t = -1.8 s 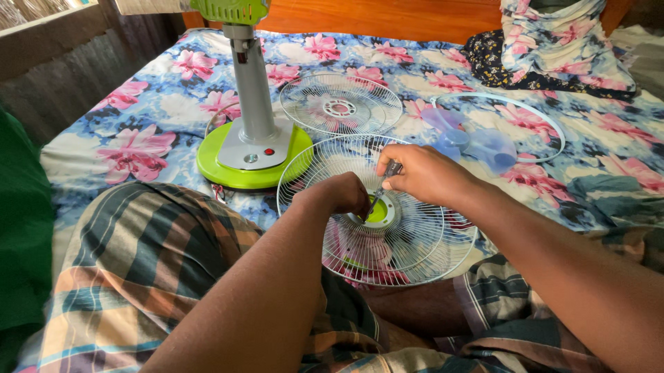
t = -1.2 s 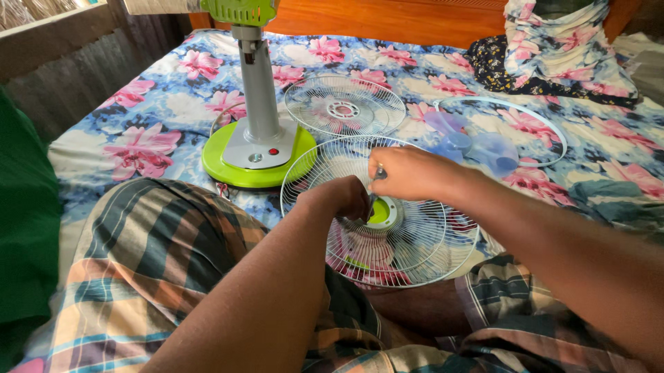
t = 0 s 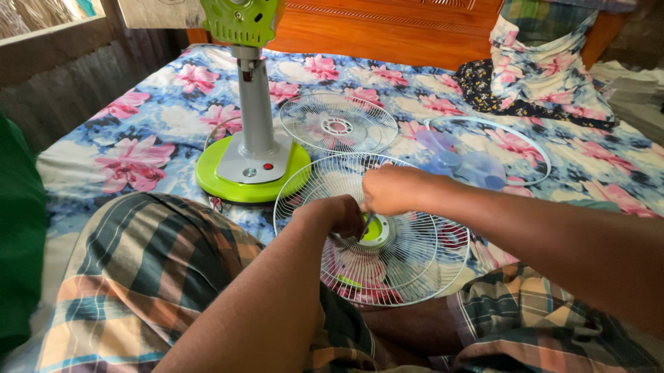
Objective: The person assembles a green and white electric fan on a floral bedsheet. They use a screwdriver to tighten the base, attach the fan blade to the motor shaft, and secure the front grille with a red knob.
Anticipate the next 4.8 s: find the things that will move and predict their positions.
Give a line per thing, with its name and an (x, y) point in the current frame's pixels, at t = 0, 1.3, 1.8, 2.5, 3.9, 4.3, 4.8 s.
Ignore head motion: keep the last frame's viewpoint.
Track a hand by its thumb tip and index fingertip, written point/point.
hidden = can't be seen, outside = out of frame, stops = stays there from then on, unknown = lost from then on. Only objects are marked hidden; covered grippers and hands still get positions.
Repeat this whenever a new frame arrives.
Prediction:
white front fan grille with green badge: (371, 229) (375, 229) (372, 227) (371, 226) (365, 227) (392, 230) (387, 231)
small clear-handled screwdriver: (368, 219) (368, 215) (365, 210) hidden (452, 167) (414, 179) (383, 196)
left hand: (352, 233)/(348, 232) (365, 242)/(360, 226) (364, 241)/(360, 224) (355, 234)/(361, 222) (384, 261)/(364, 233) (380, 249)/(382, 224) (370, 247)/(369, 218)
right hand: (366, 209)/(383, 204) (372, 214)/(381, 202) (371, 217)/(364, 204) (426, 162)/(420, 163) (446, 182)/(445, 183) (406, 191)/(406, 189) (383, 212)/(380, 204)

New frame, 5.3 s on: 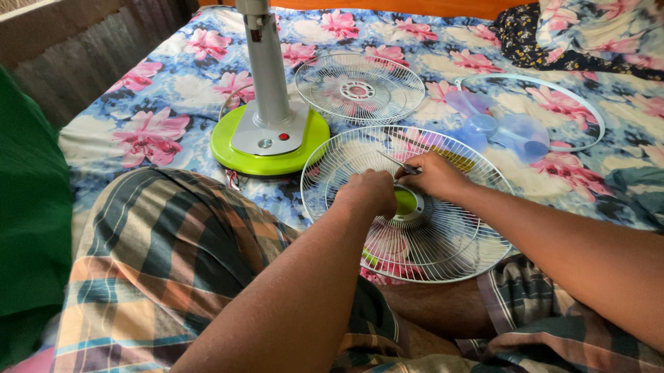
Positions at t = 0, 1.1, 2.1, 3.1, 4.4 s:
left hand: (389, 219)/(387, 190) (389, 217)/(387, 189) (391, 214)/(394, 184) (395, 229)/(391, 204) (399, 228)/(395, 197)

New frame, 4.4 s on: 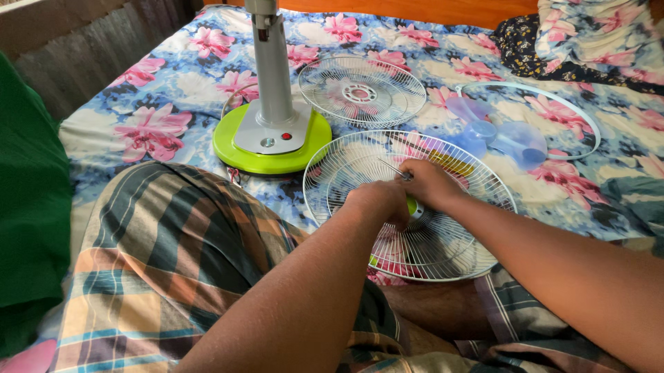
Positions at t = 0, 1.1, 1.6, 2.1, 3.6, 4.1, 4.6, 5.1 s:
small clear-handled screwdriver: (398, 172) (413, 168) (429, 174) (426, 178) (409, 160) (410, 157) (413, 163) (416, 164)
left hand: (399, 233)/(395, 202) (406, 220)/(394, 198) (396, 196)/(394, 183) (397, 200)/(393, 182) (400, 200)/(384, 183) (399, 198)/(381, 183) (399, 200)/(387, 185) (400, 196)/(394, 182)
right hand: (395, 185)/(400, 179) (408, 176)/(410, 178) (443, 175)/(437, 167) (438, 179)/(435, 172) (424, 154)/(406, 149) (414, 161)/(413, 149) (405, 145)/(427, 148) (421, 156)/(430, 150)

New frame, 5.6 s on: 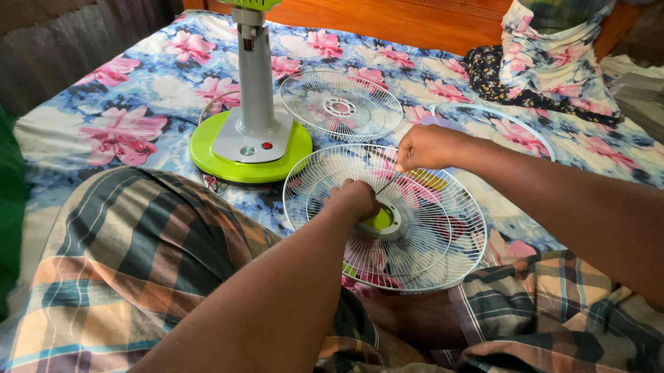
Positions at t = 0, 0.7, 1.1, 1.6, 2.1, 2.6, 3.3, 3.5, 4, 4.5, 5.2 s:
right hand: (401, 174)/(404, 167) (397, 172)/(397, 166) (393, 171)/(393, 164) (400, 168)/(399, 167) (399, 179)/(389, 167) (393, 182)/(389, 165) (389, 170)/(401, 171) (402, 181)/(389, 169) (405, 172)/(396, 165) (405, 174)/(392, 167) (384, 163)/(393, 163)

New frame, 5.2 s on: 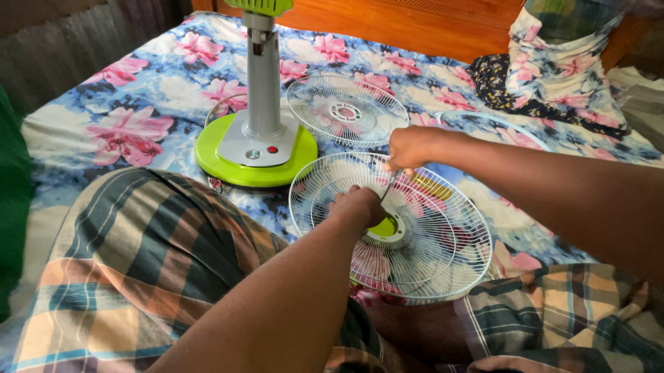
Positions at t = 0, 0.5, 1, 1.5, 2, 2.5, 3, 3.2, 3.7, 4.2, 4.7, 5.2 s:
white front fan grille with green badge: (389, 226) (387, 226) (387, 227) (383, 226) (384, 226) (389, 219) (452, 148) (449, 165) (452, 156) (435, 98) (396, 76) (427, 95)
small clear-handled screwdriver: (393, 180) (397, 183) (398, 183) (406, 188) (438, 196) (490, 209) (589, 233) stops
left hand: (387, 216)/(371, 203) (388, 216)/(369, 201) (385, 217)/(370, 203) (379, 220)/(368, 207) (346, 174)/(330, 165) (319, 168)/(301, 172) (315, 95)/(349, 106) (341, 126)/(351, 136) (333, 122)/(349, 142) (312, 119)/(348, 129) (299, 125)/(340, 124) (311, 125)/(351, 132)
right hand: (390, 171)/(398, 171) (396, 176)/(413, 177) (392, 183)/(399, 184) (398, 189)/(404, 201) (476, 195)/(488, 208) (462, 186)/(463, 209) (553, 125)/(520, 116) (549, 133)/(527, 125) (546, 136)/(520, 135) (390, 223)/(381, 215) (371, 269)/(372, 262) (380, 244)/(378, 247)

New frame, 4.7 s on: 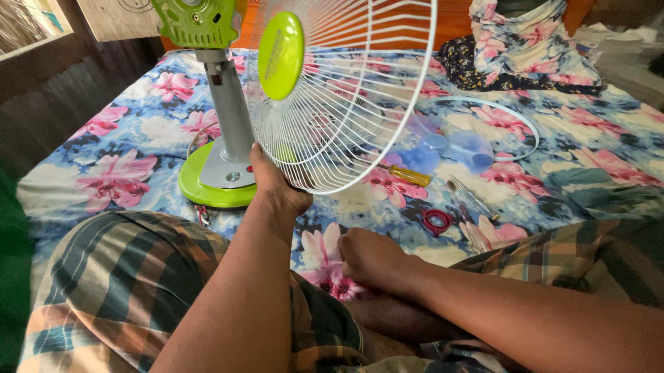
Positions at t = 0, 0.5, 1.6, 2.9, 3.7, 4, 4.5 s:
white front fan grille with green badge: (334, 81) (366, 93) (382, 179) (337, 197) (363, 215) (364, 216) (397, 219)
red ring nut: (436, 221) (436, 221) (436, 221) (436, 221) (462, 183) hidden hidden
yellow-handled screwdriver: (403, 173) (403, 173) (403, 173) (403, 173) (403, 173) (403, 173) (455, 178)
left hand: (256, 144)/(298, 135) (268, 141)/(310, 139) (279, 155)/(287, 181) (240, 153)/(230, 180) (287, 179)/(270, 195) (292, 178)/(280, 196) (330, 195)/(313, 209)
right hand: (350, 267)/(352, 260) (359, 241)/(359, 244) (455, 149)/(439, 160) (430, 183)/(425, 179) (460, 170)/(456, 176) (427, 180)/(430, 174) (470, 170)/(483, 168)

